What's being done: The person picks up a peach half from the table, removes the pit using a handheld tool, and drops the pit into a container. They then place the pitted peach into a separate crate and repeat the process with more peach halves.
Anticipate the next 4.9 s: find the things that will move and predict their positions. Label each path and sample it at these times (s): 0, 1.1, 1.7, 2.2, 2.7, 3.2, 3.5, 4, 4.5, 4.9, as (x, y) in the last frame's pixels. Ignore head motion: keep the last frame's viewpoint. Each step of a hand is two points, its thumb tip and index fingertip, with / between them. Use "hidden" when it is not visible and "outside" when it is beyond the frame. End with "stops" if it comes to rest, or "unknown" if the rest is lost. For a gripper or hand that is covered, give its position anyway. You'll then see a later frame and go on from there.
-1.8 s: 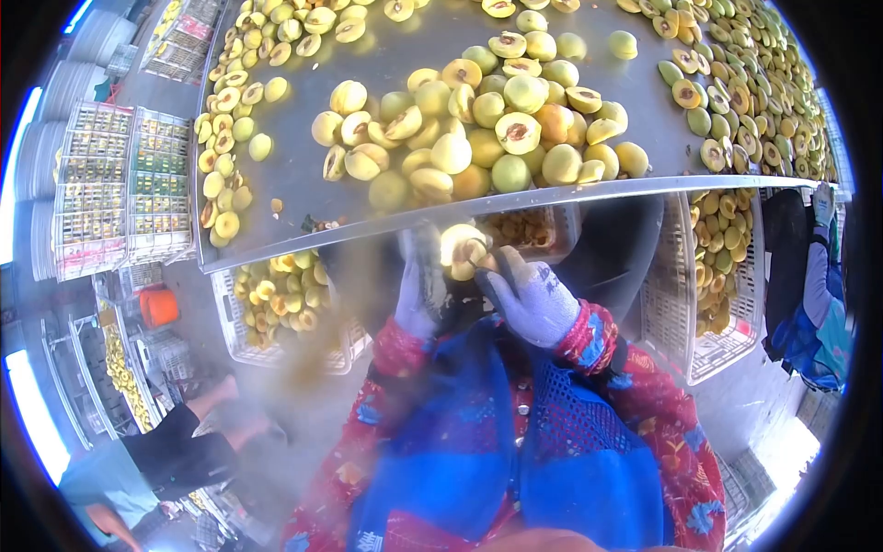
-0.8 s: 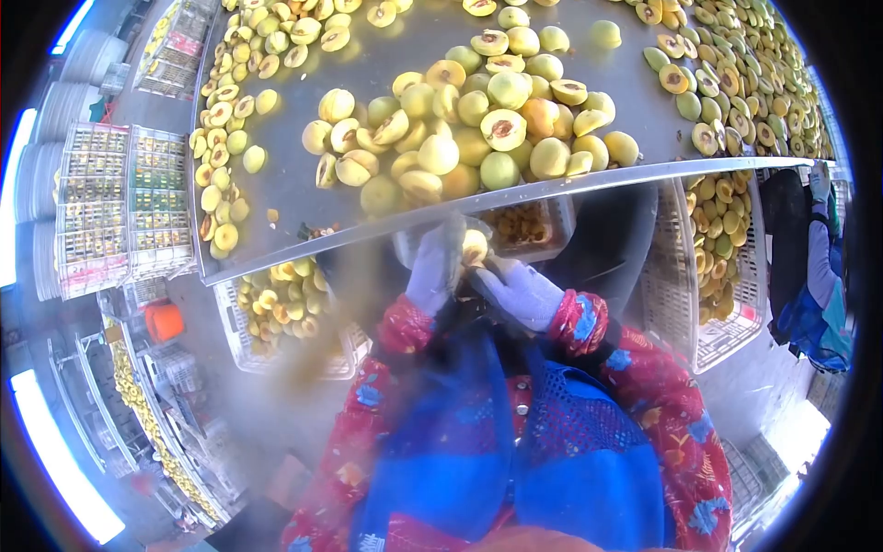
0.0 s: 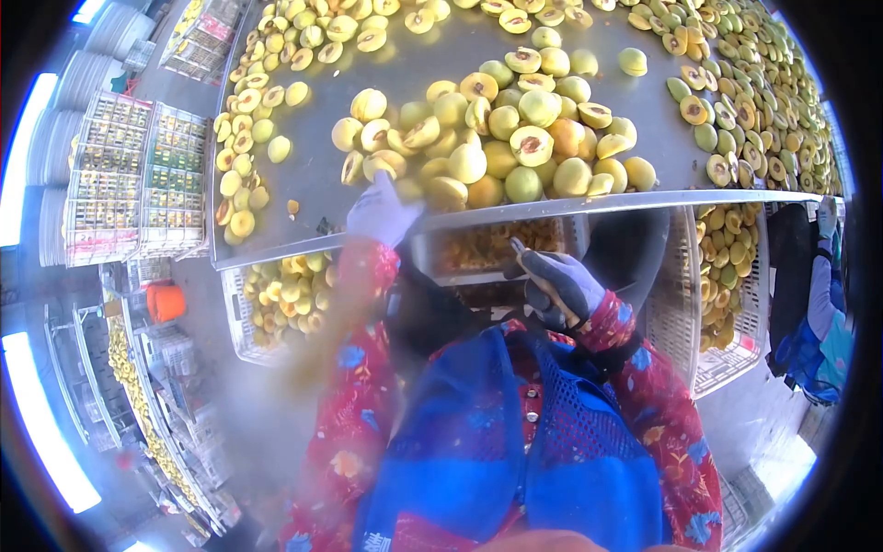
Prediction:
wooden-handled pitting tool: (541, 280) (501, 270) (516, 274) (531, 253) (532, 285) (464, 247) (472, 252) (504, 295) (520, 266) (534, 269)
yellow-green peach half: (407, 190) (488, 242) (500, 238) (430, 262) hidden hidden hidden hidden hidden hidden
yellow peach half: (352, 168) (352, 168) (352, 168) (352, 168) (349, 163) (424, 226) (457, 240) (483, 243) (416, 251) hidden
left hand: (417, 199)/(382, 178) (495, 261)/(456, 216) (483, 236)/(476, 220) (420, 256)/(404, 234) (354, 165)/(342, 160) (398, 214)/(415, 203) (437, 233)/(440, 216) (470, 226)/(478, 227) (401, 246)/(393, 232) (388, 176)/(356, 155)
right hand: (530, 254)/(516, 275) (497, 275)/(495, 290) (517, 253)/(508, 281) (506, 273)/(516, 260) (521, 255)/(513, 284) (465, 273)/(474, 249) (467, 278)/(480, 266) (489, 257)/(482, 286) (527, 241)/(486, 243) (530, 243)/(500, 243)

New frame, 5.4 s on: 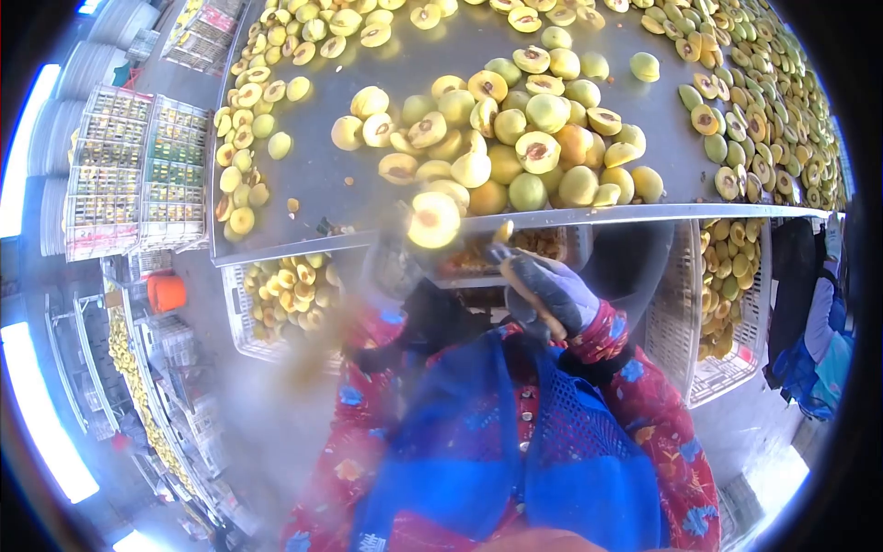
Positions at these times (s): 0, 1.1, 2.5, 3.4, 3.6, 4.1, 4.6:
wooden-handled pitting tool: (526, 288) (514, 305) (540, 298) (506, 269) (505, 272) (506, 276) (526, 290)
yellow peach half: (433, 219) (499, 261) (414, 261) hidden hidden hidden hidden
yellow peach half: (447, 195) (447, 195) (447, 195) (467, 232) (472, 250) (490, 251) (505, 253)
left hand: (393, 222)/(403, 199) (479, 248)/(475, 230) (415, 258)/(393, 241) (446, 224)/(454, 205) (449, 240)/(462, 225) (474, 249)/(471, 224) (510, 268)/(502, 240)
right hand: (522, 258)/(492, 260) (501, 289)/(495, 307) (546, 264)/(530, 303) (505, 291)/(511, 275) (500, 295)/(511, 279) (502, 286)/(503, 295) (527, 268)/(523, 300)

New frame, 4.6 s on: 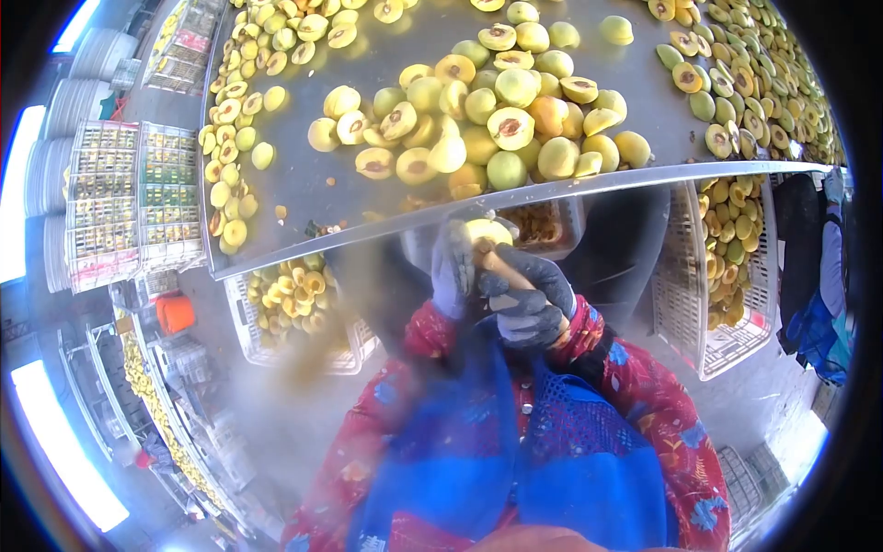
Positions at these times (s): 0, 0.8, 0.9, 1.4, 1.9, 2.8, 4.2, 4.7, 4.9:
wooden-handled pitting tool: (505, 270) (521, 278) (516, 277) (471, 254) (476, 258) (495, 277) (468, 250) (472, 258) (477, 262)
yellow peach half: (374, 163) (379, 161) (373, 163) (438, 239) (452, 244) (467, 244) hidden hidden hidden
yellow peach half: (415, 166) (415, 166) (415, 166) (415, 166) (415, 166) (415, 166) (444, 238) (458, 242) (459, 247)
left hand: (489, 249)/(478, 221) (383, 167)/(363, 144) (383, 170)/(367, 150) (464, 268)/(430, 215) (473, 272)/(437, 220) (445, 232)/(464, 224) (467, 275)/(423, 217) (442, 236)/(439, 223) (435, 228)/(449, 223)
right hand: (505, 247)/(501, 281) (508, 244)/(492, 267) (506, 253)/(498, 275) (466, 275)/(476, 261) (470, 280)/(484, 270) (498, 254)/(492, 287) (465, 275)/(476, 244) (470, 275)/(479, 270) (471, 283)/(482, 270)

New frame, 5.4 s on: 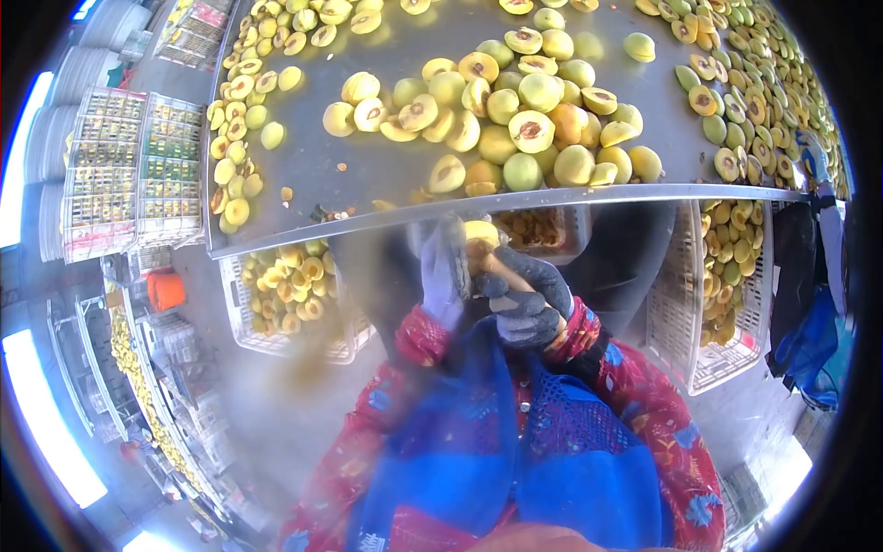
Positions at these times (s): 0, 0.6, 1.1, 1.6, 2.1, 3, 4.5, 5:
wooden-handled pitting tool: (504, 272) (530, 285) (493, 246) (493, 256) (502, 260) (538, 264) (503, 275) (612, 220)
pale yellow peach half: (446, 174) (446, 174) (452, 212) (479, 235) (486, 241) hidden hidden hidden
yellow peach half: (397, 130) (397, 130) (397, 130) (397, 130) (397, 130) (397, 130) (478, 229) hidden
left hand: (474, 244)/(469, 223) (427, 177)/(399, 160) (452, 203)/(450, 183) (456, 223)/(462, 212) (471, 218)/(482, 220) (359, 233)/(339, 225) (450, 232)/(456, 218) (332, 213)/(313, 204)
right hand: (506, 251)/(499, 282) (519, 248)/(505, 274) (495, 268)/(507, 257) (489, 278)/(500, 268) (498, 277)/(509, 271) (541, 236)/(512, 246) (502, 248)/(493, 286) (590, 252)/(567, 222)

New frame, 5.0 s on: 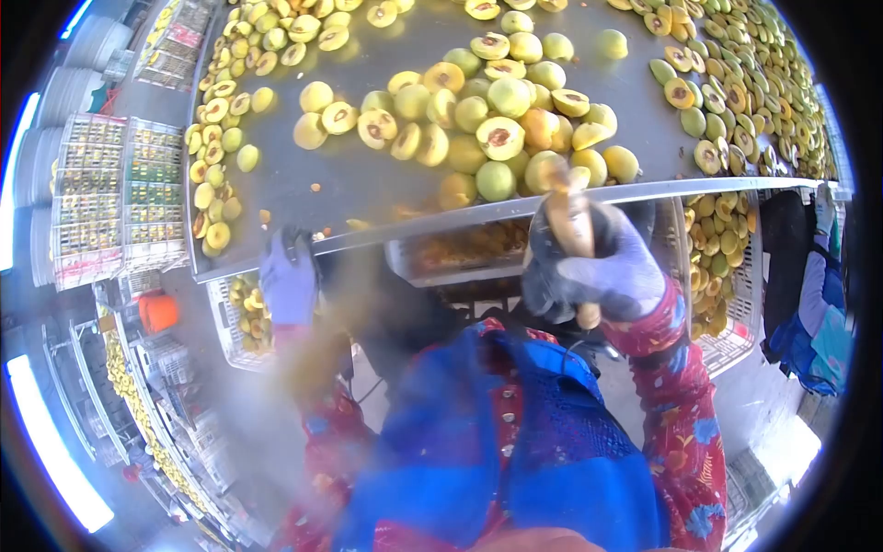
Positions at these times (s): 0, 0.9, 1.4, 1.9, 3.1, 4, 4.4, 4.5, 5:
wooden-handled pitting tool: (574, 235) (667, 221) (506, 214) (315, 421) (522, 272) (622, 155) (610, 158) stops
left hand: (305, 237)/(287, 227) (375, 190)/(367, 192) (380, 192)/(368, 195) (379, 193)/(363, 190) (502, 294)/(501, 257) (637, 491)/(659, 478) (628, 445)/(644, 429) (627, 393)/(634, 369) (320, 141)/(291, 130)
right hand: (549, 271)/(527, 239) (630, 281)/(587, 253) (487, 249)/(503, 227) (398, 452)/(369, 429) (501, 304)/(500, 278) (615, 166)/(618, 160) stops

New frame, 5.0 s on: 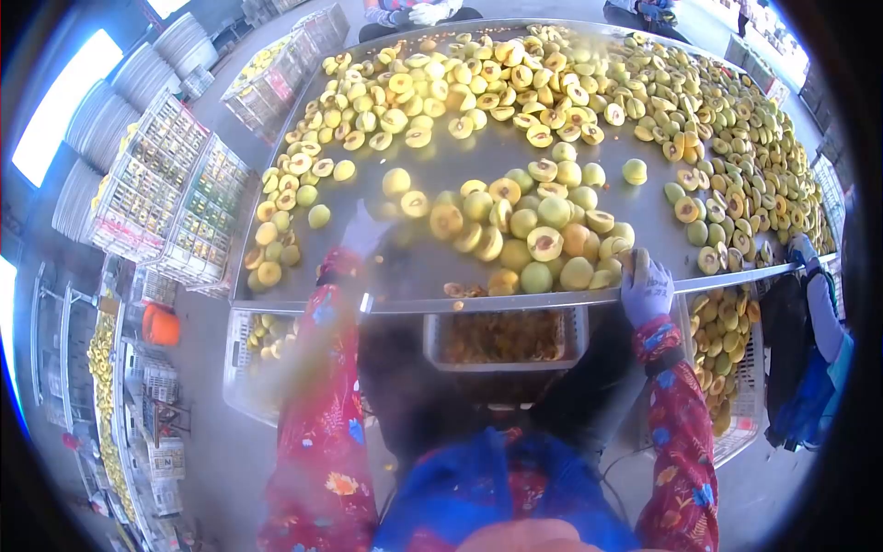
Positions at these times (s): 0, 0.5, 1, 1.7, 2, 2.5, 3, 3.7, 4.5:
wooden-handled pitting tool: (631, 262) (520, 309) (516, 342) (486, 355) (485, 370) (494, 384) (531, 360) (545, 350) (525, 376)
split yellow peach: (386, 211) (470, 302) (479, 343) (454, 344) (467, 354) (484, 353) hidden hidden hidden
orange-yellow peach half: (502, 283) (502, 283) (502, 283) (502, 283) (502, 283) (502, 283) (502, 283) (512, 276) (484, 297)
left hand: (397, 218)/(371, 203) (456, 304)/(463, 279) (473, 365)/(471, 326) (431, 330)/(452, 319) (445, 337)/(471, 332) (463, 345)/(485, 336) (351, 315)/(335, 306) (502, 277)/(498, 269) (481, 299)/(494, 288)
right hand: (629, 267)/(635, 259) (498, 333)/(515, 282) (489, 358)/(495, 329) (487, 365)/(496, 355) (478, 382)/(489, 376) (499, 365)/(494, 395) (532, 332)/(517, 356) (537, 354)/(538, 355) (520, 387)/(527, 375)

